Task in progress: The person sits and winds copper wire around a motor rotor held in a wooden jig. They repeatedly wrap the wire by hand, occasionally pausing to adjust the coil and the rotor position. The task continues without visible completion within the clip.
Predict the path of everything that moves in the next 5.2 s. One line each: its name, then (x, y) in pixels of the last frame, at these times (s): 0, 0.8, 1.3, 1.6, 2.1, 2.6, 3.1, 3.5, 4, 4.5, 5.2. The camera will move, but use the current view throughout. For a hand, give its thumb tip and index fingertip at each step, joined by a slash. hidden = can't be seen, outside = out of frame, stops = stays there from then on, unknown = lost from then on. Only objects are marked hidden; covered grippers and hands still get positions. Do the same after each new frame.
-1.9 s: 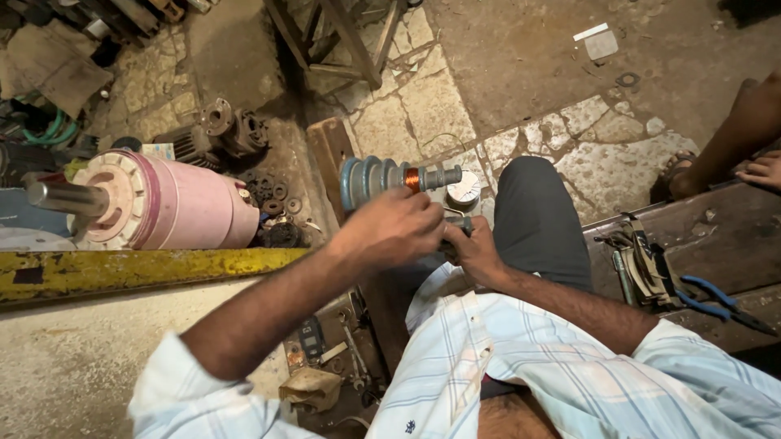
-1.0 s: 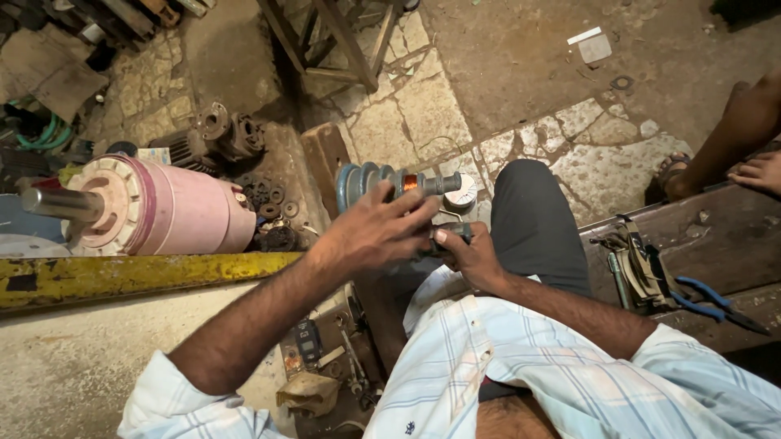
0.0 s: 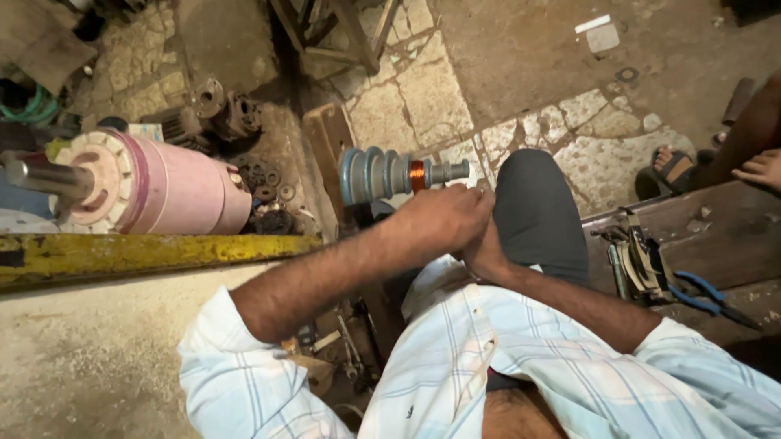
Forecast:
wooden winding jig with blue stepped formers: (372, 198) (369, 181) (365, 180) (365, 174) (371, 198) (364, 200) (367, 185) (366, 182) (362, 183) (366, 193) (368, 195)
copper wire coil: (417, 178) (424, 175) (420, 164) (423, 166) (420, 178) (424, 213) (420, 169) (419, 173) (419, 185) (419, 198) (420, 199)
left hand: (469, 225)/(485, 200) (413, 227)/(427, 222) (417, 222)/(421, 218) (409, 221)/(413, 222) (463, 225)/(480, 210) (417, 198)/(424, 183) (413, 236)/(415, 233) (407, 241)/(418, 235) (418, 225)/(419, 217) (407, 227)/(400, 204) (413, 221)/(397, 197)
right hand: (450, 222)/(449, 219) (450, 216)/(441, 221) (447, 216)/(440, 227) (449, 216)/(439, 226) (447, 222)/(448, 229) (449, 215)/(444, 227) (446, 217)/(439, 227) stops

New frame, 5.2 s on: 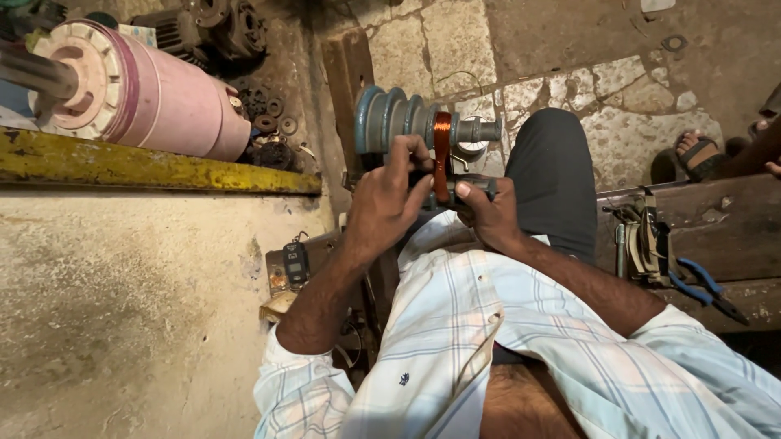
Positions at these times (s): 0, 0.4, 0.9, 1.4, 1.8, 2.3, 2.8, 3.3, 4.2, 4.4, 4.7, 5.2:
wooden winding jig with blue stepped formers: (382, 146) (381, 149) (385, 146) (383, 151) (383, 156) (381, 154) (381, 159) (385, 170) (390, 118) (378, 119) (386, 122) (371, 127)
copper wire coil: (442, 155) (440, 155) (441, 155) (437, 160) (436, 163) (437, 160) (438, 162) (439, 164) (457, 95) (450, 88) (468, 92) (448, 92)
left hand: (430, 179)/(417, 149) (425, 185)/(423, 163) (437, 194)/(426, 158) (430, 187)/(432, 170) (421, 179)/(415, 186) (409, 179)/(395, 179) (394, 202)/(395, 190) (365, 199)/(380, 186) (354, 172)/(382, 154) (347, 167)/(379, 150) (362, 177)/(387, 164) (351, 178)/(373, 154)
right hand: (462, 185)/(449, 194) (460, 185)/(449, 197) (462, 185)/(453, 195) (459, 189)/(452, 202) (455, 188)/(453, 205) (454, 188)/(452, 203) (456, 189)/(449, 201) (456, 187)/(453, 200) (506, 157)/(474, 162) (499, 156)/(478, 161) (481, 160)/(471, 166) (512, 152)/(480, 164)

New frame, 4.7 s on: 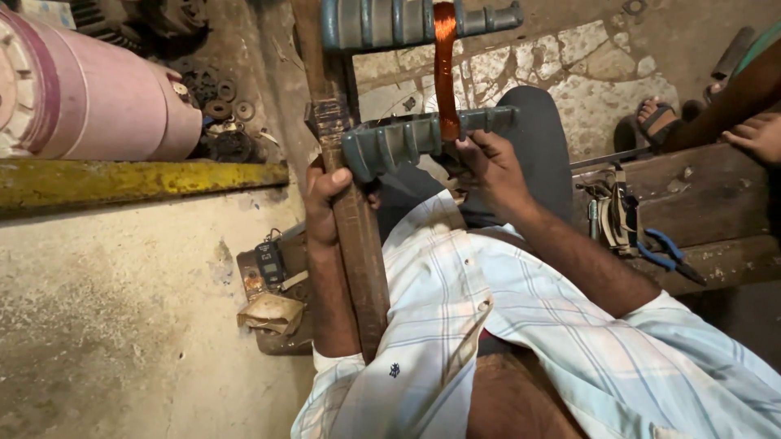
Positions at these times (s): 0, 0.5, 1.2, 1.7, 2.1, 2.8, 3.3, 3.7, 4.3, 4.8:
wooden winding jig with blue stepped formers: (360, 110) (344, 117) (340, 116) (347, 108) (376, 116) (377, 116) (350, 105) (353, 110) (359, 111) (365, 116)
copper wire coil: (445, 71) (424, 72) (418, 73) (424, 75) (461, 93) (456, 106) (439, 66) (436, 74) (443, 74) (458, 78)
small brown wire-guiding rag: (458, 168) (461, 160) (461, 162) (440, 158) (438, 179) (469, 41) (466, 181) (454, 191) (466, 101) hidden
left hand: (339, 173)/(365, 156) (327, 175)/(348, 146) (325, 173)/(349, 157) (332, 170)/(359, 159) (366, 172)/(364, 165) (369, 177)/(365, 171) (348, 171)/(347, 145) (351, 172)/(345, 145) (355, 177)/(352, 145) (361, 183)/(350, 142)
right hand: (463, 144)/(453, 151) (495, 132)/(463, 148) (519, 171)/(489, 155) (460, 168)/(456, 157) (436, 175)/(436, 178) (529, 93)/(530, 84) (492, 191)/(484, 181) (465, 204)/(449, 195) (471, 183)/(472, 180) (480, 142)/(476, 131)

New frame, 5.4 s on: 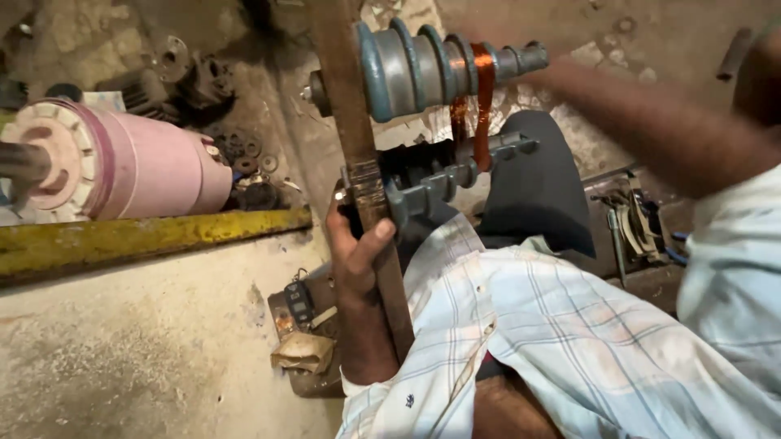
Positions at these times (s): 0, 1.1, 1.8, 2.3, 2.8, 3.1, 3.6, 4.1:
wooden winding jig with blue stepped formers: (388, 159) (374, 146) (388, 158) (394, 175) (372, 170) (374, 174) (380, 175) (370, 173)
copper wire coil: (482, 107) (455, 102) (478, 107) (487, 116) (467, 106) (463, 112) (477, 107) (467, 99)
left hand: (383, 221)/(375, 180) (376, 211)/(365, 175) (385, 227)/(375, 185) (387, 239)/(375, 193) (374, 239)/(362, 193) stops
right hand: (459, 159)/(454, 154) (486, 234)/(480, 224) (489, 116)/(490, 120) (445, 80)/(439, 72) (461, 160)/(466, 161) (463, 139)/(468, 140) (455, 141)/(462, 138) (467, 160)/(472, 155)

